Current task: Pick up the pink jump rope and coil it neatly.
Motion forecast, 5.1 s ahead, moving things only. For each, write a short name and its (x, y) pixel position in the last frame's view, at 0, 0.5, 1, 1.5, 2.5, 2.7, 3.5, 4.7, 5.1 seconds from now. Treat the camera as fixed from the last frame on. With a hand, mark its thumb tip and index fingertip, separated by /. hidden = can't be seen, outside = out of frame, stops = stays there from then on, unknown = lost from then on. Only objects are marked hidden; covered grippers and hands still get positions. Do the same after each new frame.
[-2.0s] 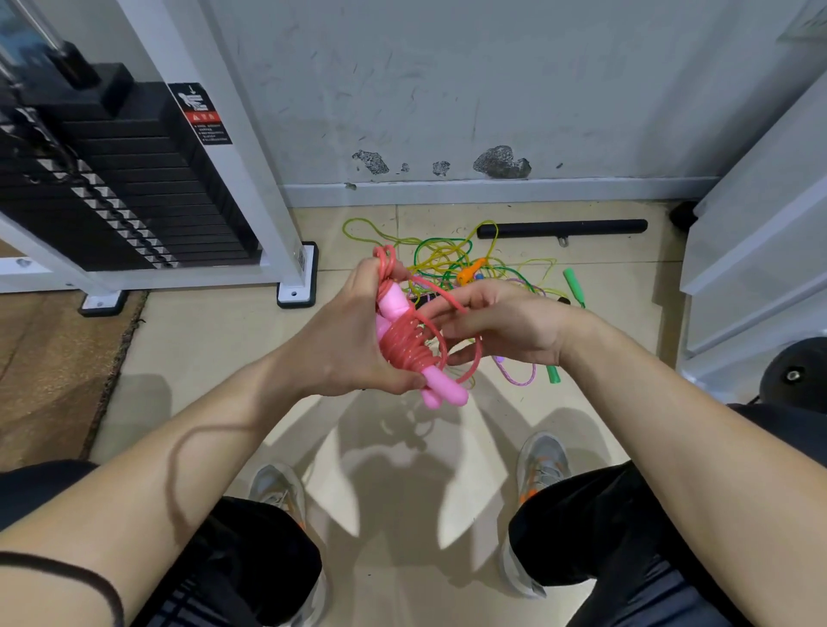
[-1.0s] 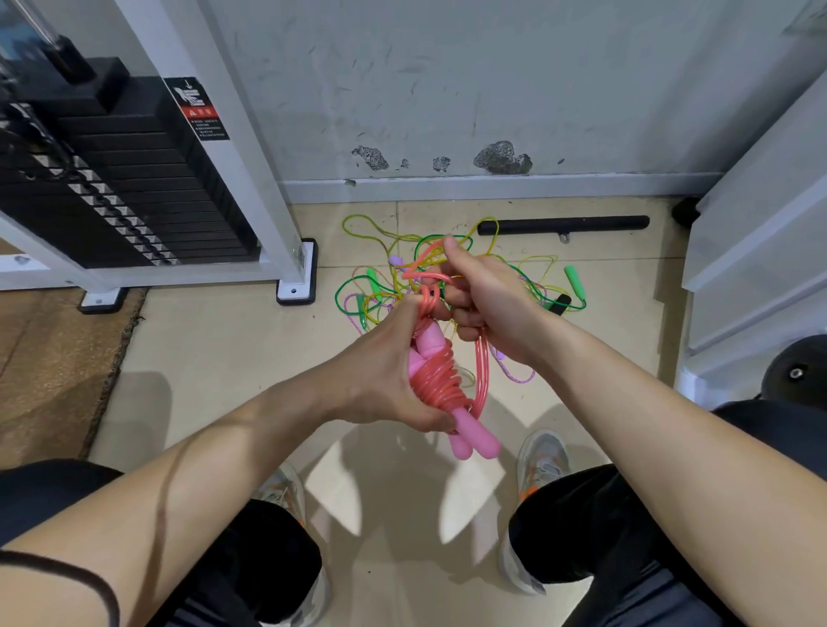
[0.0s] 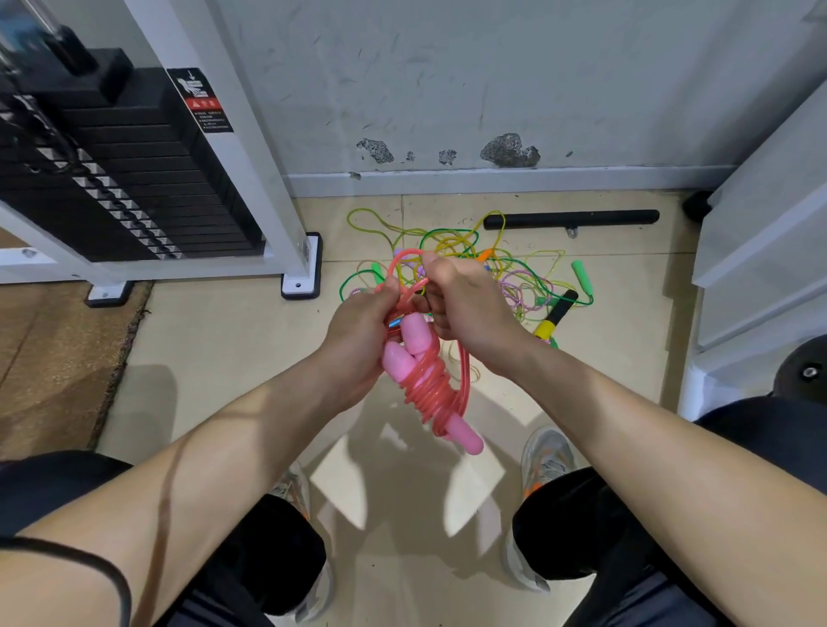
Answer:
pink jump rope: (429, 383) (424, 393) (415, 389) (418, 381) (409, 399) (406, 389) (416, 374) (421, 371) (404, 376)
left hand: (397, 275)/(425, 296) (420, 287)/(435, 302) (399, 283)/(426, 304) (381, 268)/(424, 287) (419, 308)/(436, 312) (416, 296)/(428, 293) (377, 301)/(389, 279) (367, 303)/(370, 280) (393, 290)/(397, 280)
right hand: (426, 256)/(442, 294) (395, 302)/(403, 289) (413, 297)/(397, 286) (425, 284)/(420, 277) (426, 313)/(396, 288) (421, 298)/(415, 280) (409, 299)/(418, 296) (401, 319)/(412, 335) (398, 315)/(414, 329)

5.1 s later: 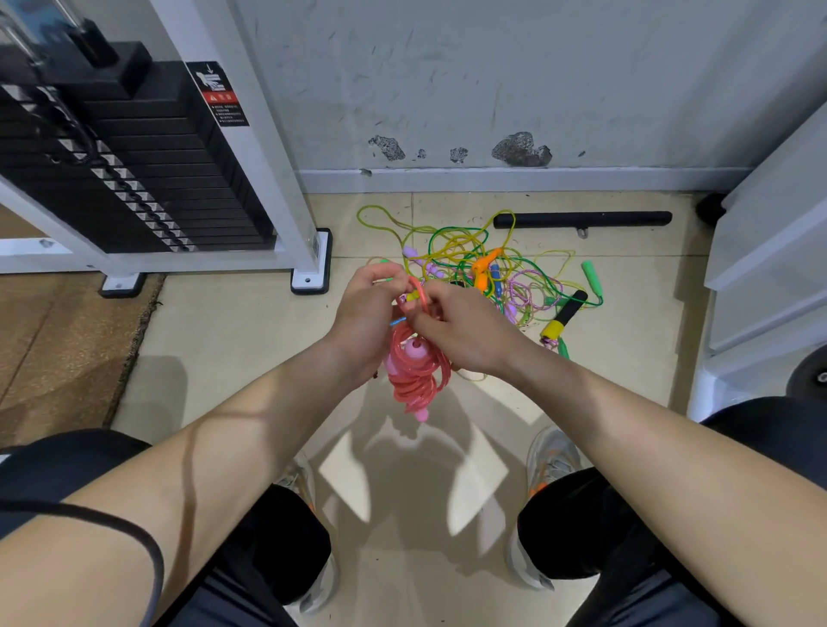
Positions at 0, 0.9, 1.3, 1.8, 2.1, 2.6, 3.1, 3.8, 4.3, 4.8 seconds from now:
pink jump rope: (415, 370) (406, 371) (402, 376) (408, 370) (427, 362) (427, 266) (456, 14) hidden hidden hidden
left hand: (405, 284)/(409, 274) (447, 298)/(425, 323) (448, 316)/(429, 328) (464, 294)/(450, 317) (472, 315)/(464, 327) (453, 186)/(452, 211) outside unknown
right hand: (410, 310)/(425, 324) (437, 301)/(430, 321) (439, 313)/(437, 317) (441, 268)/(442, 284) (443, 239)/(452, 254) (418, 135)/(425, 147) outside unknown

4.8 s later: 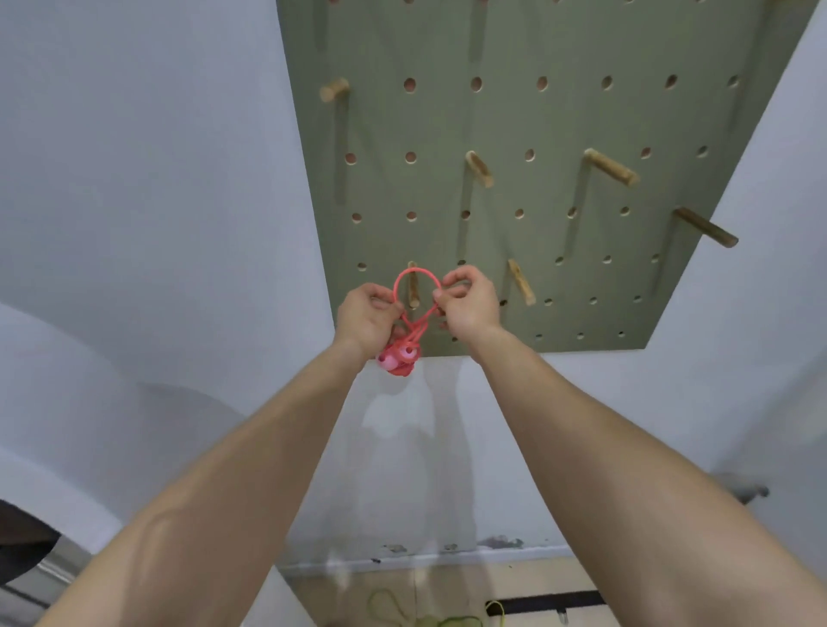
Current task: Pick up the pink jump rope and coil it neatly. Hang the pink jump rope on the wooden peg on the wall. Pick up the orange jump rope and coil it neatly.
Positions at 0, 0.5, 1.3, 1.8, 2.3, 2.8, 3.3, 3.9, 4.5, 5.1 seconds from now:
orange-handled jump rope with yellow cord: (420, 618) (420, 618) (420, 618) (420, 618) (420, 618) outside outside outside outside outside
left hand: (395, 307)/(393, 305) (388, 323)/(392, 315) (421, 591)/(394, 539) outside outside outside outside outside outside outside
right hand: (437, 295)/(443, 286) (449, 320)/(443, 314) (524, 568)/(517, 502) outside outside outside outside outside outside outside

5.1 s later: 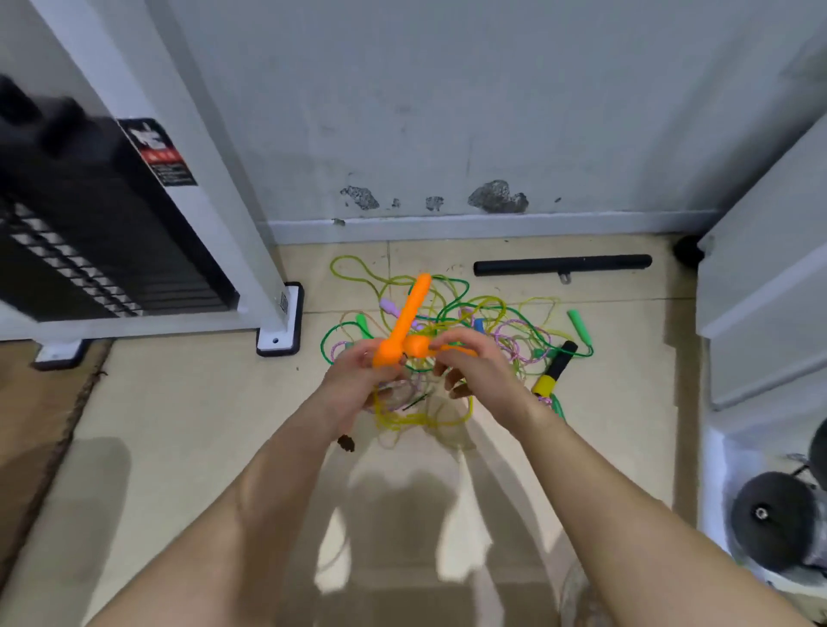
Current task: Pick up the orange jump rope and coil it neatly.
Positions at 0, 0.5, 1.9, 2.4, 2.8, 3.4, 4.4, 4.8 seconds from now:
orange-handled jump rope with yellow cord: (406, 336) (353, 234) (130, 154) (175, 157) (364, 227) (349, 274) (348, 358) (367, 399)
left hand: (403, 373)/(400, 352) (378, 287)/(364, 261) (206, 179)/(191, 192) (232, 185)/(216, 215) (402, 269)/(402, 282) (375, 263)/(413, 301) (374, 413)/(358, 363) (425, 413)/(417, 337)
right hand: (438, 358)/(431, 353) (448, 159)/(430, 160) (537, 75)/(521, 111) (474, 239)/(470, 262) (405, 291)/(380, 261) (385, 283)/(368, 283) (403, 364)/(415, 341) (409, 340)/(409, 343)

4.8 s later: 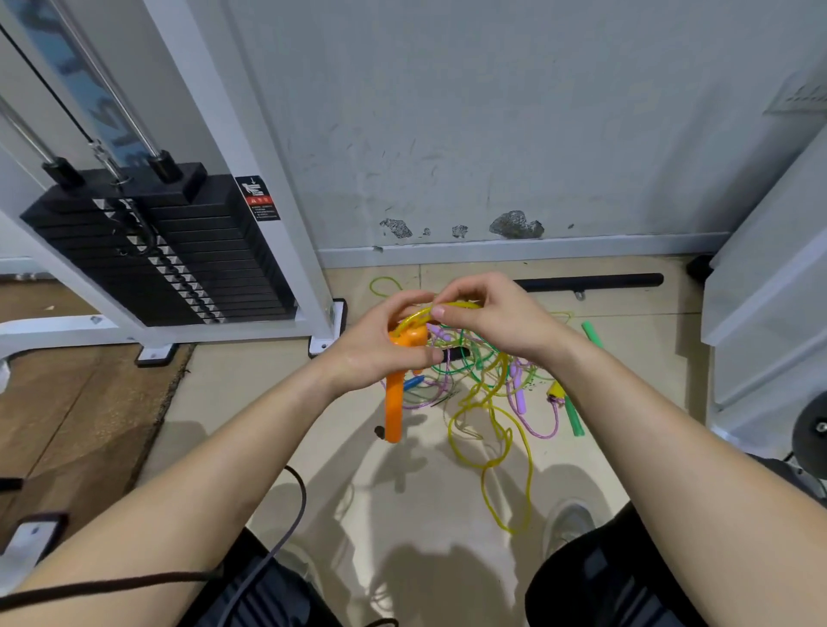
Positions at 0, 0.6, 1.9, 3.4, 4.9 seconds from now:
orange-handled jump rope with yellow cord: (403, 352) (402, 393) (433, 407) (409, 371) (402, 379)
left hand: (441, 358)/(437, 313) (424, 325)/(448, 342) (424, 330)/(436, 346) (382, 303)/(398, 318) (412, 345)/(415, 302)
right hand: (431, 311)/(431, 314) (433, 320)/(441, 325) (439, 324)/(442, 311) (435, 326)/(454, 350) (427, 346)/(404, 340)

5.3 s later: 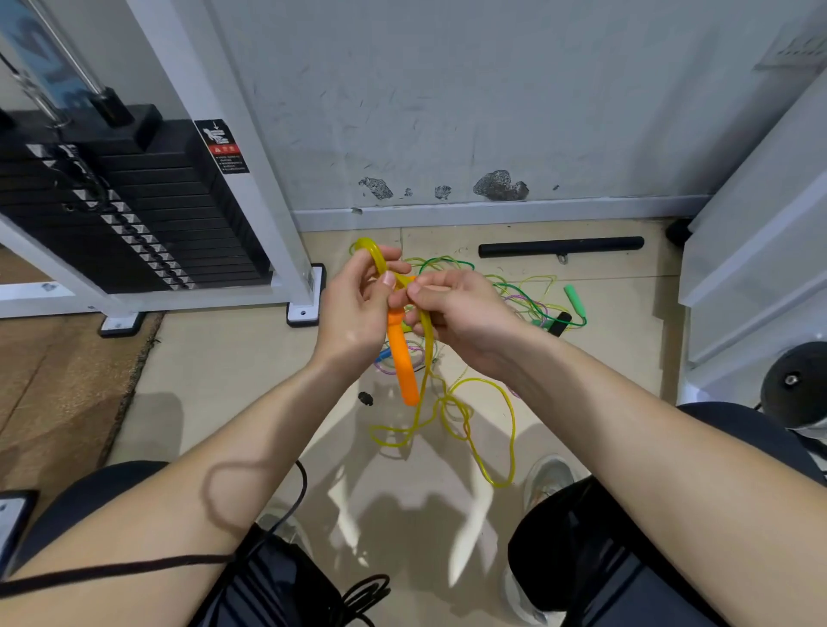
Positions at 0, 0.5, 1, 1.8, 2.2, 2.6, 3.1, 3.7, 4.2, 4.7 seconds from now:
orange-handled jump rope with yellow cord: (401, 339) (392, 272) (363, 266) (412, 331) (412, 328) (410, 327) (399, 288) (410, 299) (410, 293) (392, 261)
left hand: (384, 272)/(394, 258) (340, 257)/(346, 240) (337, 235)/(347, 244) (420, 303)/(410, 286) (400, 300)/(395, 275) (414, 313)/(396, 277) (378, 282)/(370, 268) (395, 281)/(380, 264) (384, 276)/(382, 263) (364, 252)/(349, 241)
right hand: (409, 286)/(407, 286) (382, 337)/(364, 350) (384, 330)/(385, 349) (452, 280)/(455, 306) (435, 325)/(436, 307) (422, 320)/(418, 307) (413, 300)/(413, 296) (431, 320)/(460, 331) (427, 299)/(421, 315) (398, 304)/(425, 342)

